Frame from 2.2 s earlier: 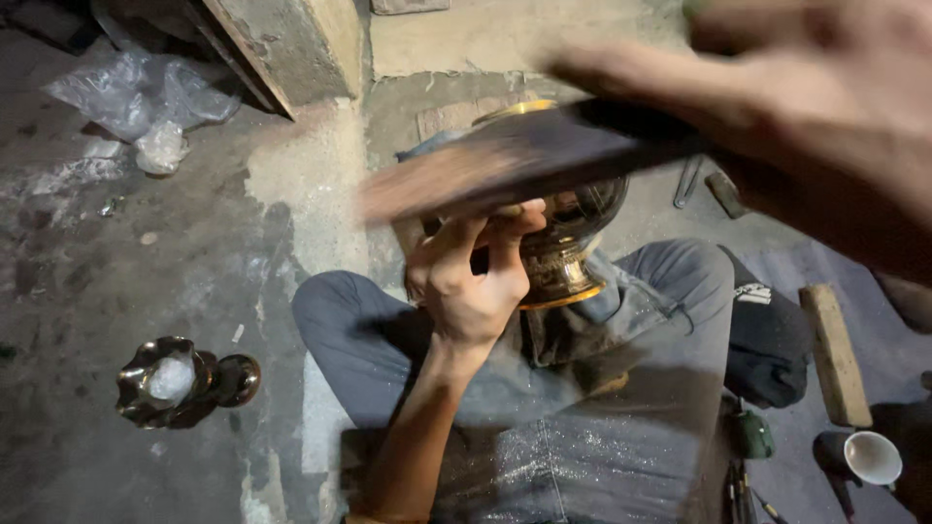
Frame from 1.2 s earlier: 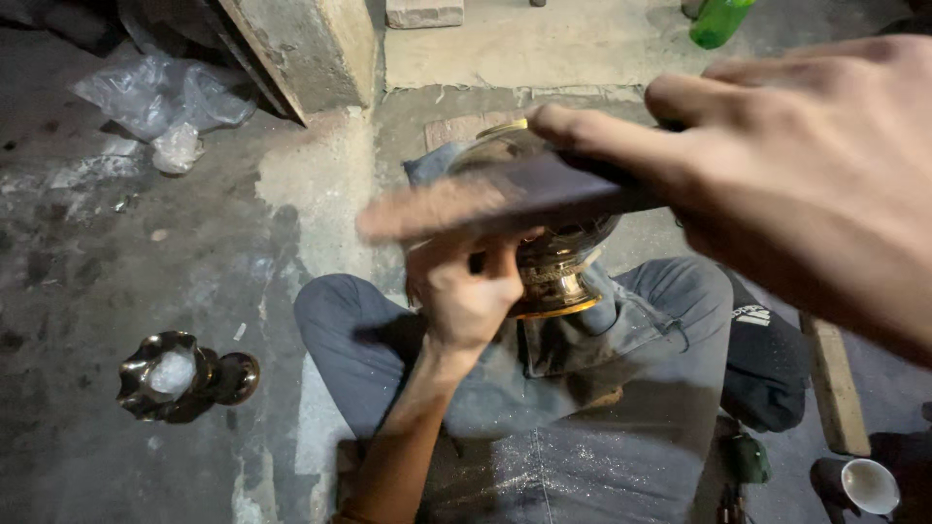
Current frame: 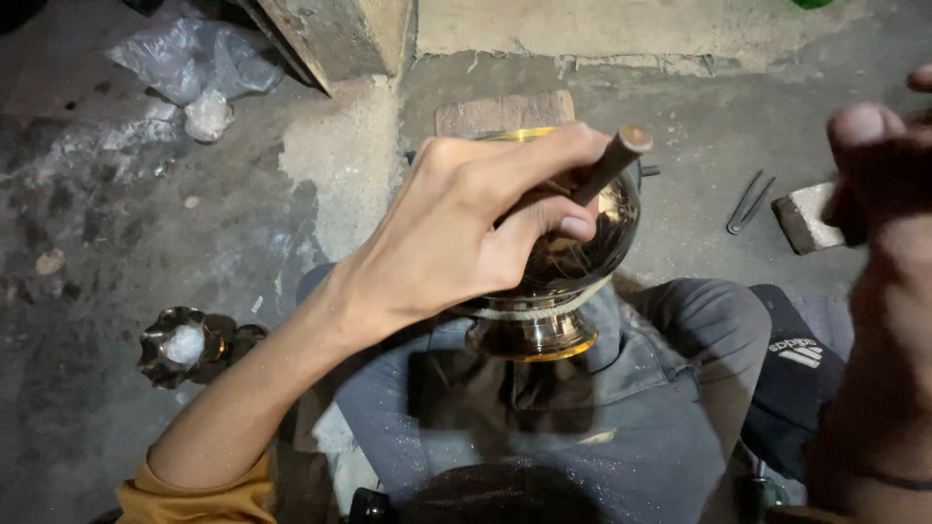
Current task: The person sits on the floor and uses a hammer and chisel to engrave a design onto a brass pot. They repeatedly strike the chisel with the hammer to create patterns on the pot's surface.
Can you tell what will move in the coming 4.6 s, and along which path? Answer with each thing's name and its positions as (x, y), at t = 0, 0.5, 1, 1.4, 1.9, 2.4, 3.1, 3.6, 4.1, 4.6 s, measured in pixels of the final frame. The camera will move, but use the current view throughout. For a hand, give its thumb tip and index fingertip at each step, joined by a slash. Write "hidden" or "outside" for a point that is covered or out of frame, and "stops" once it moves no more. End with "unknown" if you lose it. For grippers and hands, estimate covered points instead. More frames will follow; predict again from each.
wooden striking stick (hammer): (866, 204) (747, 157) (895, 198) (889, 140) (696, 90) (560, 221) (808, 281) (861, 346) (816, 401) (813, 339)
metal chisel: (607, 167) (647, 202) (664, 231) (620, 211) (531, 217) (586, 231) (673, 253) (692, 271) (680, 313) (675, 302)
left hand: (582, 206)/(609, 151) (599, 233)/(657, 189) (593, 241)/(671, 213) (576, 239)/(618, 200) (537, 240)/(537, 207) (510, 259)/(498, 237) (567, 254)/(688, 230) (604, 227)/(717, 242) (648, 292)/(685, 302) (592, 271)/(640, 281)
right hand: (819, 166)/(847, 131) (776, 205)/(785, 162) (773, 259)/(840, 170) (780, 192)/(823, 93) (715, 184)/(629, 73) (678, 290)/(622, 177) (711, 330)/(764, 285) (765, 317)/(786, 310) (718, 341)/(848, 342) (686, 347)/(810, 326)

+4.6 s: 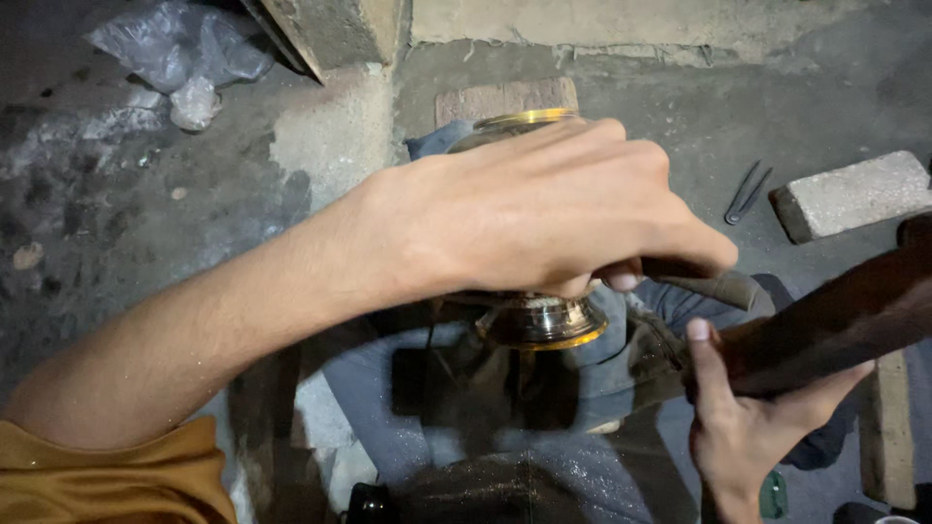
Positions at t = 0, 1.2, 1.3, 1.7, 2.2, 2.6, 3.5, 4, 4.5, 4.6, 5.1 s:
wooden striking stick (hammer): (830, 323) outside outside outside (537, 184) (672, 152) (848, 273) (860, 329) (860, 356) (777, 362) (849, 288)
metal chisel: (702, 284) (668, 248) (662, 239) (627, 205) (531, 212) (444, 196) (687, 255) (699, 293) (678, 325) (652, 319) (679, 244)
left hand: (613, 254)/(664, 263) (573, 229)/(684, 222) (570, 239)/(664, 218) (558, 218)/(606, 186) (533, 230)/(532, 201) (499, 220)/(493, 212) (593, 229)/(751, 208) (641, 238)/(709, 258) (647, 285)/(685, 294) (662, 299)/(714, 307) (588, 200)/(704, 229)
right hand: (699, 334)/(826, 310) (789, 327)/(835, 275) (816, 319)/(899, 236) (808, 249)/(854, 114) (652, 199)/(578, 72) (749, 239)/(761, 108) (762, 254)/(801, 239) (760, 283)/(823, 266) (743, 285)/(776, 290) (736, 298)/(769, 297) (745, 276)/(792, 252)

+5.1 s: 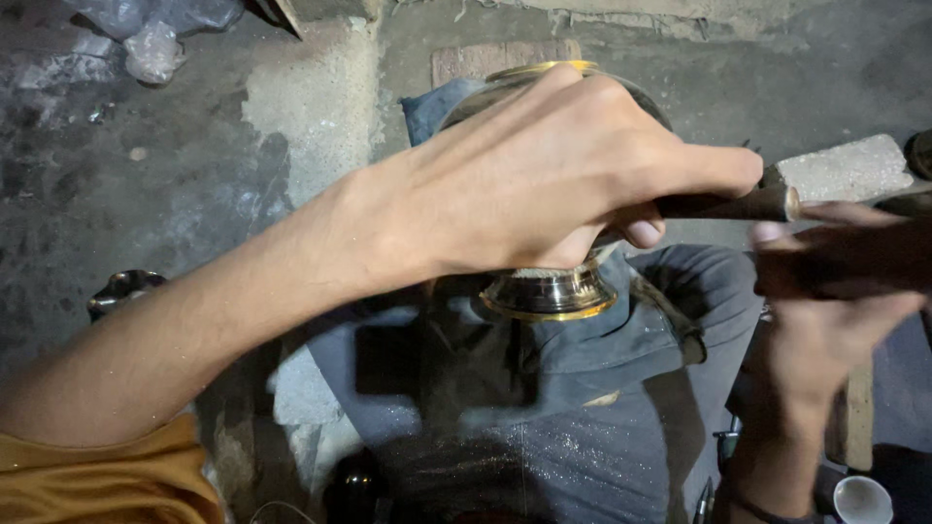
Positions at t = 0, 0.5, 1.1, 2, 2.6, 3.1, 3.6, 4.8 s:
wooden striking stick (hammer): (866, 259) (873, 252) (868, 255) (902, 251) (881, 241) (853, 287) hidden (558, 214)
metal chisel: (728, 205) (727, 242) (738, 246) (709, 236) (717, 243) (666, 156) (698, 177) hidden
left hand: (628, 158)/(758, 189) (615, 195)/(747, 209) (638, 197)/(768, 203) (598, 193)/(738, 201) (598, 176)/(738, 204) (615, 177)/(679, 133) (646, 199)/(715, 153) (540, 227)/(545, 210)
right hand: (760, 248)/(810, 222) (835, 245)/(848, 226) (833, 267)/(830, 252) (812, 236)/(848, 195) (783, 257)/(798, 196) (753, 294)/(816, 280) (844, 250)/(920, 188) (877, 169)/(770, 48)

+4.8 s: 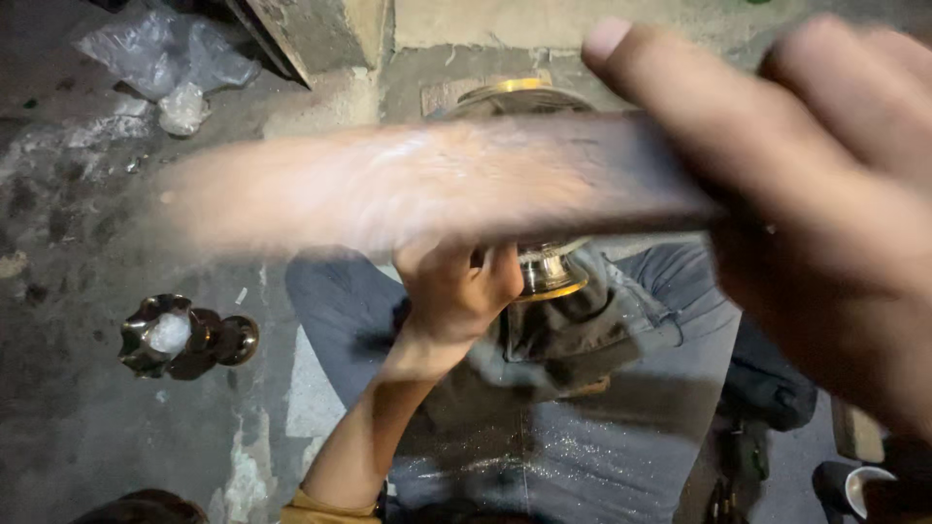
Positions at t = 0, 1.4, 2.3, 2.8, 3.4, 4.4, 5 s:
wooden striking stick (hammer): (495, 182) (712, 141) (770, 221) (790, 262) (776, 185) (835, 87) (657, 154)
metal chisel: hidden (640, 177) (657, 209) (656, 223) (633, 161) (585, 182) (573, 176)
left hand: (502, 211)/(502, 194) (582, 189)/(618, 177) (580, 195)/(670, 187) (585, 204)/(654, 193) (599, 191)/(647, 139) (554, 209)/(579, 175) (530, 217)/(552, 211)
right hand: (727, 126)/(613, 40) (779, 218)/(812, 102) (716, 233)/(813, 196) (717, 272)/(815, 230) (762, 230)/(800, 160) (807, 176)/(825, 88) (766, 152)/(717, 71)

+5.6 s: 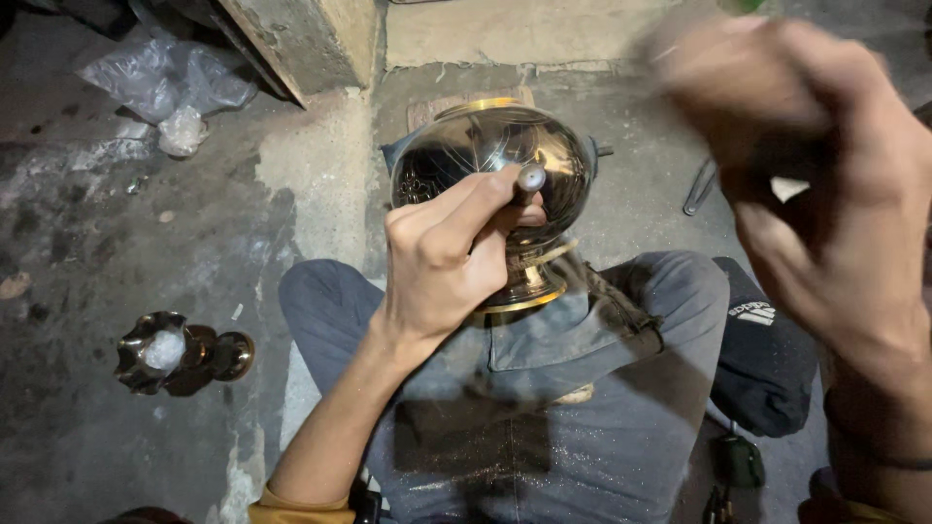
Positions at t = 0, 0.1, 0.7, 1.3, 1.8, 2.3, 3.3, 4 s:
wooden striking stick (hammer): (743, 102) (699, 113) (684, 158) (825, 202) (788, 268) (810, 287) (629, 178) (644, 164)
metal chisel: (526, 185) (528, 182) (547, 191) (609, 203) (629, 245) (541, 171) hidden hidden
left hand: (503, 209)/(522, 174) (503, 207)/(523, 172) (538, 220)/(550, 190) (559, 213)/(614, 186) (570, 225)/(617, 223) (523, 189)/(556, 152) (525, 237)/(541, 215) (536, 227)/(537, 201)
right hand: (766, 169)/(738, 87) (763, 158)/(766, 69) (763, 187)/(761, 74) (736, 246)/(797, 152) (693, 291)/(812, 243) (710, 308)/(749, 284) (758, 183)/(737, 84) (735, 196)/(740, 90)

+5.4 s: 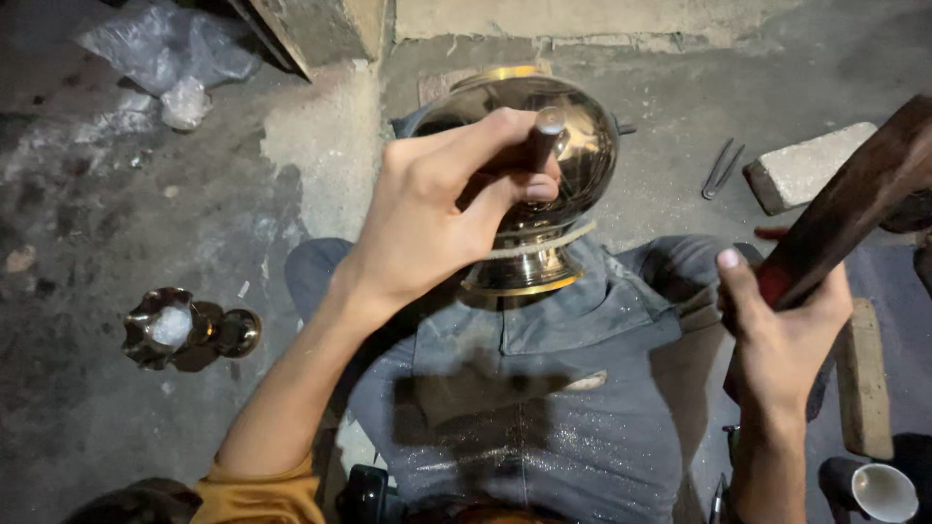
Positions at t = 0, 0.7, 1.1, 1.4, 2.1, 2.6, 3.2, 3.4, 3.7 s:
wooden striking stick (hammer): (845, 204) (855, 149) (801, 230) (794, 295) (836, 249) (689, 97) (548, 127) (524, 187) (356, 284)
metal chisel: (543, 141) (594, 166) (648, 202) (651, 226) (643, 184) (596, 164) hidden hidden hidden
left hand: (528, 169)/(549, 129) (545, 194)/(568, 175) (564, 178)/(644, 179) (583, 185)/(637, 192) (545, 172)/(643, 149) (551, 178)/(572, 159) (479, 218)/(483, 205) (483, 225)/(472, 220) (483, 232)/(465, 219)
right hand: (725, 255)/(761, 245) (763, 221)/(769, 191) (747, 266)/(784, 223) (710, 285)/(786, 251) (777, 236)/(785, 224) (759, 175)/(761, 153) (689, 168)/(670, 102) (612, 186)/(551, 122) (536, 201)/(407, 155)

